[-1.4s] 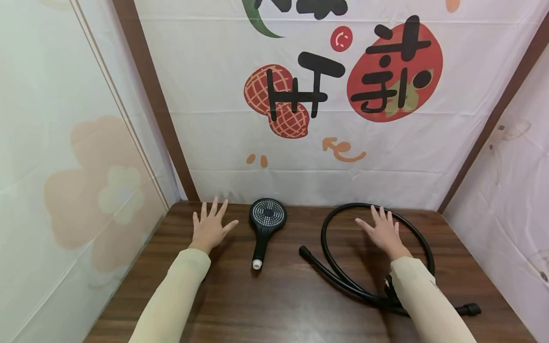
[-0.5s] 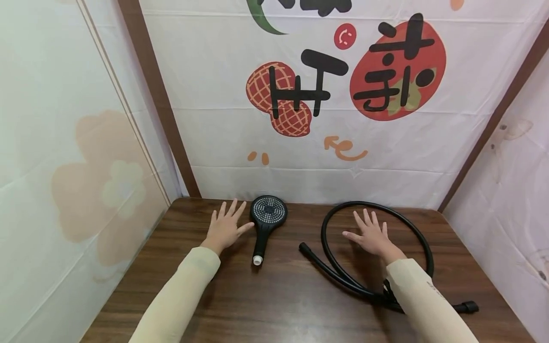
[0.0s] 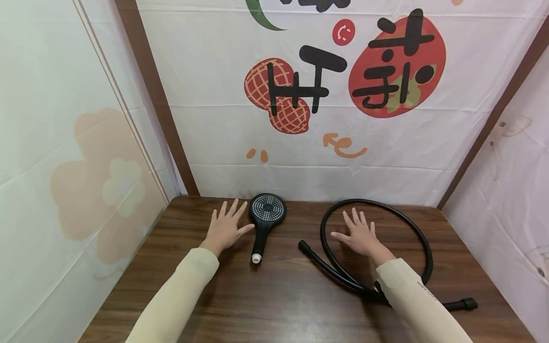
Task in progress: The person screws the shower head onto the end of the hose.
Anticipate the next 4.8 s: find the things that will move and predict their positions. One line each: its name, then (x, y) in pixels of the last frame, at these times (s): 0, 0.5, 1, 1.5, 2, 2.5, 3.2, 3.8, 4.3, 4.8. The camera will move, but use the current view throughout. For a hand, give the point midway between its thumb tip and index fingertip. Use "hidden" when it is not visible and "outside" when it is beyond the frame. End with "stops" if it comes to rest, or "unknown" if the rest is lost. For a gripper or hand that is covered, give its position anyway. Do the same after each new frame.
right hand: (327, 222) (320, 225) (317, 228) (311, 231) (307, 234) (304, 237) (300, 241) unknown

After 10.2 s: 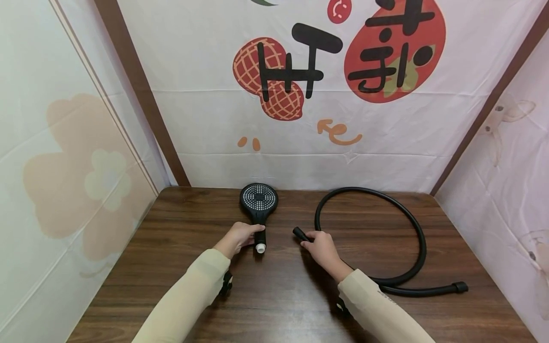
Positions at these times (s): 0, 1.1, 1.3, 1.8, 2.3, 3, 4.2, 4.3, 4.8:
black handheld shower head: (259, 212) (259, 212) (259, 211) (259, 213) (259, 210) (260, 206) (254, 190) stops
left hand: (249, 228) (253, 228) (253, 228) (254, 231) (254, 233) (256, 231) (254, 217) stops

